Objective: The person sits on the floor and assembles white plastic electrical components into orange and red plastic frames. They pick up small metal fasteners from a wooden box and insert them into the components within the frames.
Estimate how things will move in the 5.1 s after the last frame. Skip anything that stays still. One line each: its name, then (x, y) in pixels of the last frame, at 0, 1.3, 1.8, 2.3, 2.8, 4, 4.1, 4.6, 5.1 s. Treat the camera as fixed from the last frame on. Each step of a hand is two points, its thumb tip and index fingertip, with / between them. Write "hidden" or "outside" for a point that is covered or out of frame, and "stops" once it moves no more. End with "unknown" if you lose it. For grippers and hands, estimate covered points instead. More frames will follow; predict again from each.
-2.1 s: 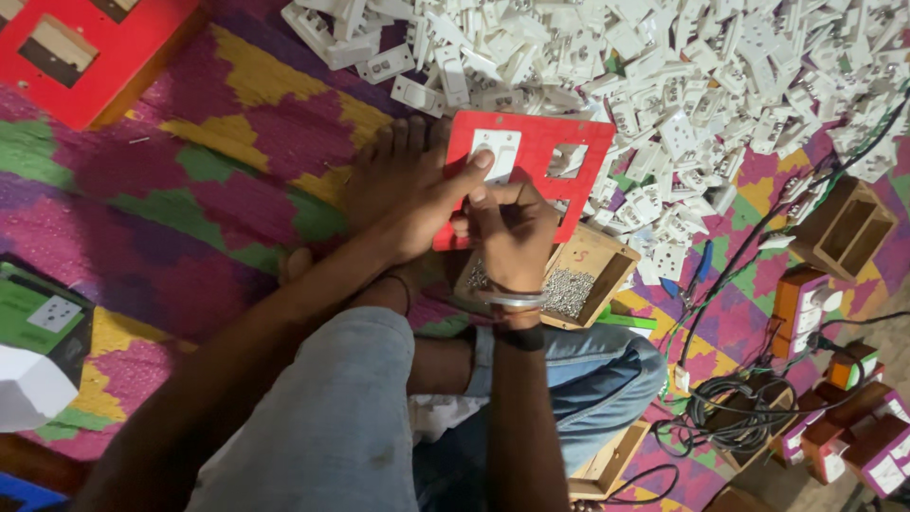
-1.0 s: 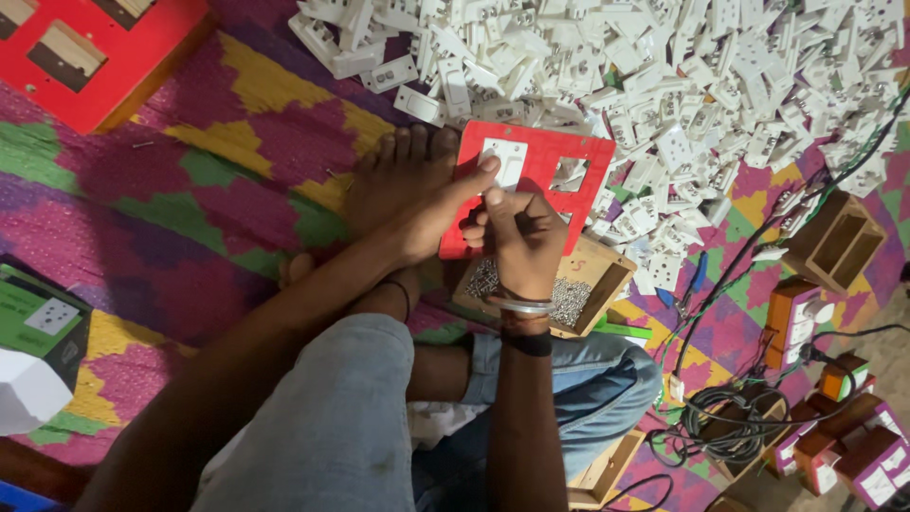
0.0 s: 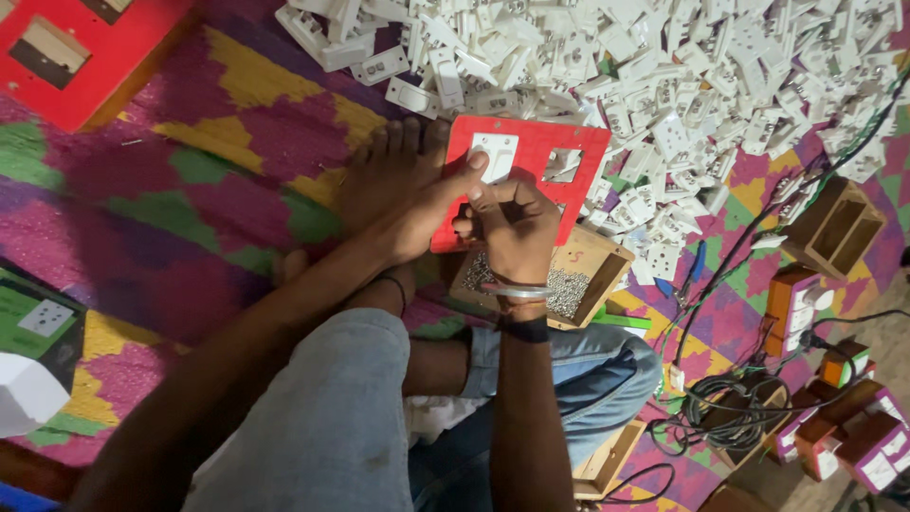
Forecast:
red plastic frame with white switches: (520, 183) (519, 176) (521, 174) (521, 187) (522, 184) (523, 195) (526, 196) (516, 199) (533, 210)
left hand: (484, 169)/(437, 116) (466, 166)/(441, 144) (476, 153)/(439, 134) (490, 167)/(435, 135) (485, 163)/(435, 145) (494, 175)/(435, 143) (494, 178)/(437, 140) (496, 187)/(450, 142) (494, 184)/(440, 143)
right hand: (477, 187)/(479, 203) (537, 259)/(534, 271) (500, 274)/(506, 273) (526, 298)/(517, 285) (513, 280)/(510, 279) (528, 188)/(527, 181) (520, 171)/(522, 164) (506, 158)/(528, 145) (603, 225)/(591, 219)

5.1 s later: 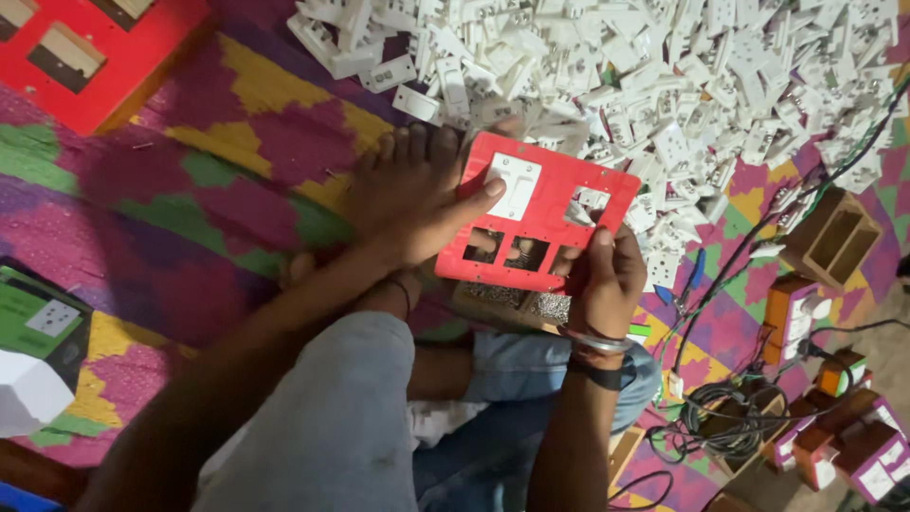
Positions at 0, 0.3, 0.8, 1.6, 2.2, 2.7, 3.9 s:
red plastic frame with white switches: (537, 216) (580, 236) (582, 274) (560, 152) (566, 153) (567, 155) (571, 160)
left hand: (500, 191)/(447, 151) (490, 303)/(561, 220) (507, 248)/(566, 260) (493, 199)/(509, 193) (501, 202)/(519, 195) (500, 205)/(516, 196) (507, 211)/(523, 204)
right hand: (607, 231)/(594, 226) (654, 248)/(632, 244) (667, 255)/(647, 237) (616, 261)/(613, 261) (547, 293)/(550, 290) (554, 290)/(559, 288) (540, 225)/(538, 223)

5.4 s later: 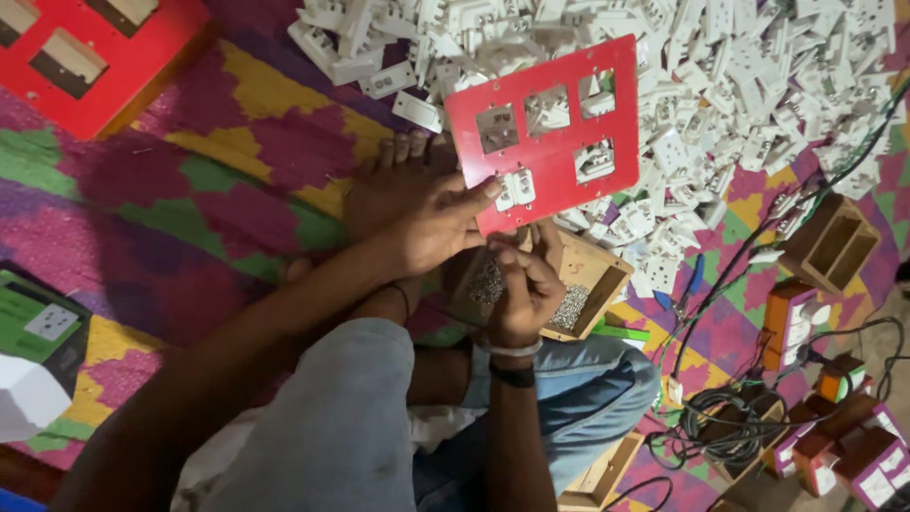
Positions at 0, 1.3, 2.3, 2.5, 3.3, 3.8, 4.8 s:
red plastic frame with white switches: (547, 139) (575, 163) (575, 156) (577, 158) (577, 160) (579, 163) (563, 140)
left hand: (484, 201)/(501, 188) (504, 222)/(522, 204) (507, 217)/(523, 199) (508, 217)/(524, 201) (510, 218)/(521, 209) (507, 218)/(521, 206) (504, 208)/(517, 188)
right hand: (510, 256)/(515, 233) (581, 236)/(574, 231) (543, 307)/(547, 304) (547, 289)/(544, 285) (529, 228)/(523, 233) (524, 221)/(520, 242) (490, 264)/(504, 232)

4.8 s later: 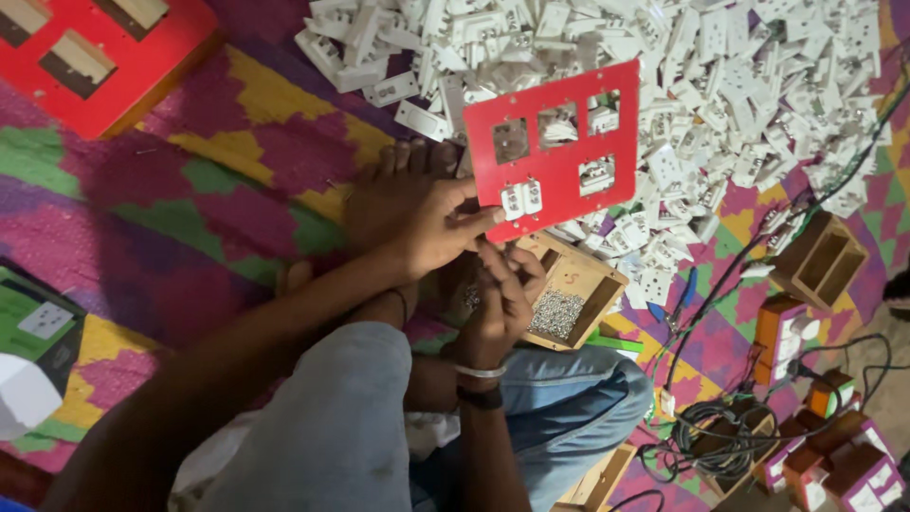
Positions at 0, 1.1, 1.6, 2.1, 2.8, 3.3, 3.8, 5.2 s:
red plastic frame with white switches: (555, 152) (565, 171) (585, 200) (577, 197) (568, 198) (547, 193) (549, 202) (560, 208)
left hand: (498, 217)/(511, 198) (500, 227)/(514, 211) (504, 245)/(527, 230) (502, 237)/(517, 201) (497, 238)/(509, 218) (486, 229)/(510, 219) (494, 235)/(515, 222) (503, 249)/(525, 230)
right hand: (485, 271)/(499, 240) (574, 290)/(576, 280) (603, 268)/(620, 247) (603, 258)/(605, 249) (601, 251)/(595, 251) (590, 258)/(584, 249) (532, 318)/(538, 312) (538, 229)/(538, 227)

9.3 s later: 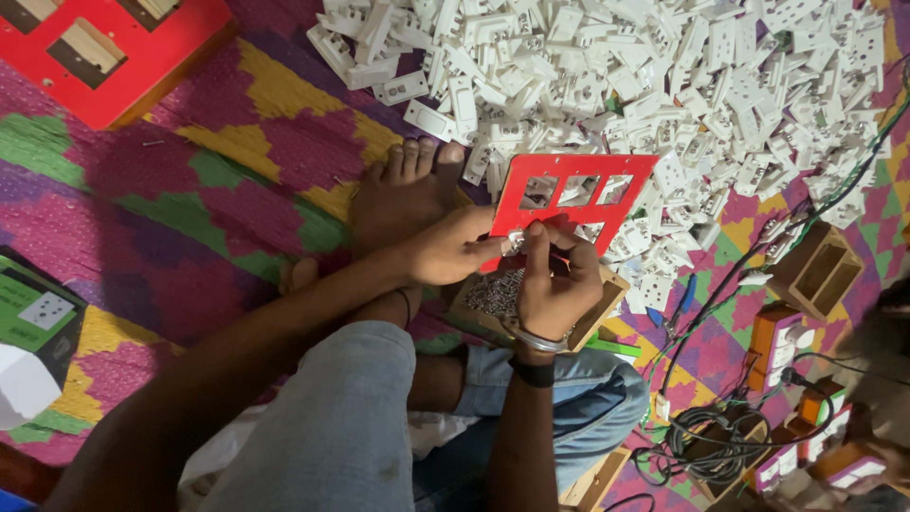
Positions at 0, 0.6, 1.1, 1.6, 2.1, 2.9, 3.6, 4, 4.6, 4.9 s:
right hand: (540, 229)/(544, 234) (549, 237)/(553, 227) (552, 233)/(550, 226) (547, 228)/(544, 226) (545, 224)/(549, 228) (558, 221)/(565, 228) (545, 215)/(546, 233) (534, 226)/(543, 230) stops

